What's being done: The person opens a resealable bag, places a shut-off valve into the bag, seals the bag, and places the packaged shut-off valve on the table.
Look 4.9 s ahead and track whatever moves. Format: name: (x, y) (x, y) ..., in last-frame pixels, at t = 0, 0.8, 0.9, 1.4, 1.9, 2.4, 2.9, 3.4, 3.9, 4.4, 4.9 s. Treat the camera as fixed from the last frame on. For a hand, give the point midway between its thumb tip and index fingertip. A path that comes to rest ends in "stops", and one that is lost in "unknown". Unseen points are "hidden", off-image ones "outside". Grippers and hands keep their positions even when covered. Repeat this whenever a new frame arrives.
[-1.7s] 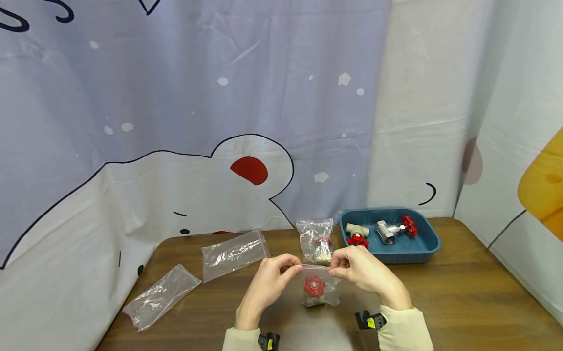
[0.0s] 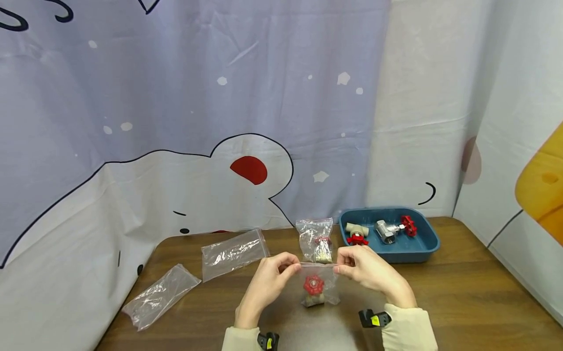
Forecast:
small red-handled brass valve in a clear bag: (317, 286) (317, 282) (316, 280) (310, 280) (291, 247) (278, 238) (280, 247) stops
left hand: (300, 265) (306, 268) (310, 275) (310, 275) (288, 247) (279, 238) (282, 244) (278, 246) (271, 233) (245, 232) (233, 241)
right hand: (336, 269) (321, 281) (320, 280) (315, 274) (297, 243) (286, 233) (289, 240) (292, 239) (295, 238) (288, 240) (282, 244)

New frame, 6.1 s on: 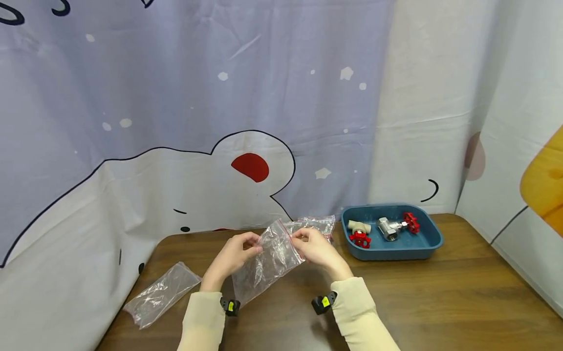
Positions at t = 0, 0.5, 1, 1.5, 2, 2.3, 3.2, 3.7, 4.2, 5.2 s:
large clear resealable bag: (266, 262) (281, 267) (286, 272) (294, 272) (291, 271) (293, 268) (311, 265) (317, 263) (306, 272) (303, 272)
left hand: (262, 245) (276, 248) (280, 245) (293, 247) (285, 256) (276, 259) (285, 270) (293, 251) (286, 248) (282, 251)
right hand: (290, 239) (302, 245) (303, 251) (301, 249) (299, 253) (310, 250) (334, 243) (335, 245) (322, 255) (343, 222)

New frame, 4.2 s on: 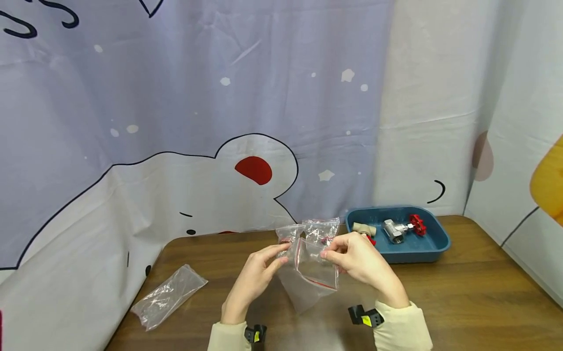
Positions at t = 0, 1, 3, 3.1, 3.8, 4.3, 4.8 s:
silver shut-off valve with red handwheel: (404, 229) (404, 229) (401, 231) (400, 231) (396, 207) (371, 217) (352, 235)
right hand: (325, 257) (347, 224) (407, 223) (405, 223) (402, 200) (378, 205) (356, 217)

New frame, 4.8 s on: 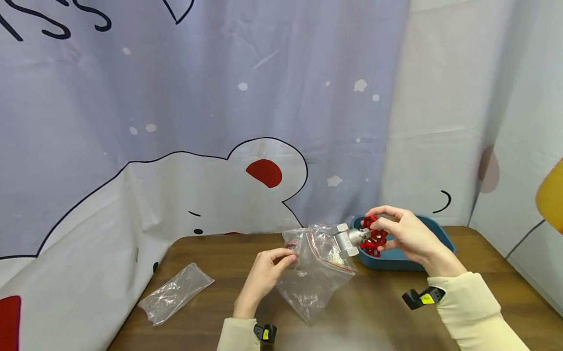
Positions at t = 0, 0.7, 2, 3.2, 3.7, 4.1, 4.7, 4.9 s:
large clear resealable bag: (313, 277) (308, 286) (312, 287) (307, 292) (308, 294) (308, 284) (308, 273) (308, 272)
silver shut-off valve with red handwheel: (361, 237) (344, 249) (328, 262) (315, 274) stops
left hand: (296, 255) (299, 256) (308, 257) (311, 252) (314, 250) (310, 243) (307, 243) (305, 242)
right hand: (365, 220) (349, 231) (332, 243) (311, 261) (313, 266) (310, 264) (329, 267) (325, 274)

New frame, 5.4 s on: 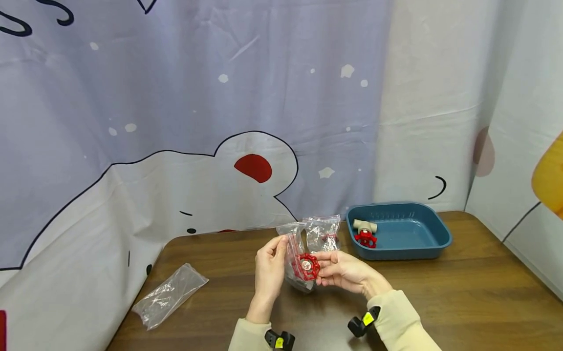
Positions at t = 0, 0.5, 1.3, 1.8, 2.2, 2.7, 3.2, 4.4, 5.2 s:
large clear resealable bag: (301, 268) (296, 269) (294, 267) (296, 269) (310, 270) (323, 272) (330, 271) (338, 278) (332, 288)
silver shut-off valve with red handwheel: (305, 269) (300, 270) (298, 270) (299, 270) (317, 268) (330, 269) (335, 263) (340, 274) (335, 284)
left hand: (290, 235) (285, 237) (286, 237) (285, 238) (294, 244) (310, 253) (318, 244) (332, 259) (328, 259)
right hand: (311, 265) (305, 270) (302, 281) (306, 281) (328, 266) (343, 275) (352, 262) (352, 254) (345, 270)

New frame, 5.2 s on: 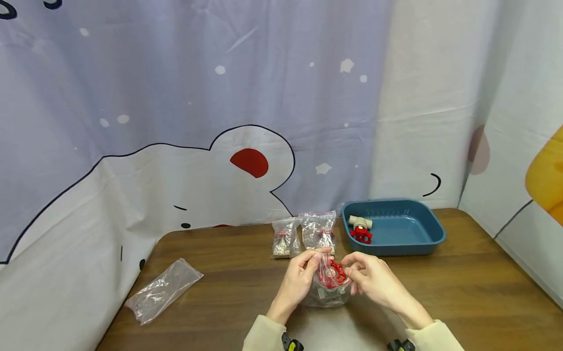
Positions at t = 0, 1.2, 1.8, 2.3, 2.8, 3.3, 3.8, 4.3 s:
left hand: (324, 255) (326, 261) (327, 263) (313, 254) (310, 252) (310, 251) (305, 250) (303, 251)
right hand: (341, 266) (343, 280) (341, 281) (356, 259) (354, 248) (355, 268) (355, 259) (352, 261)

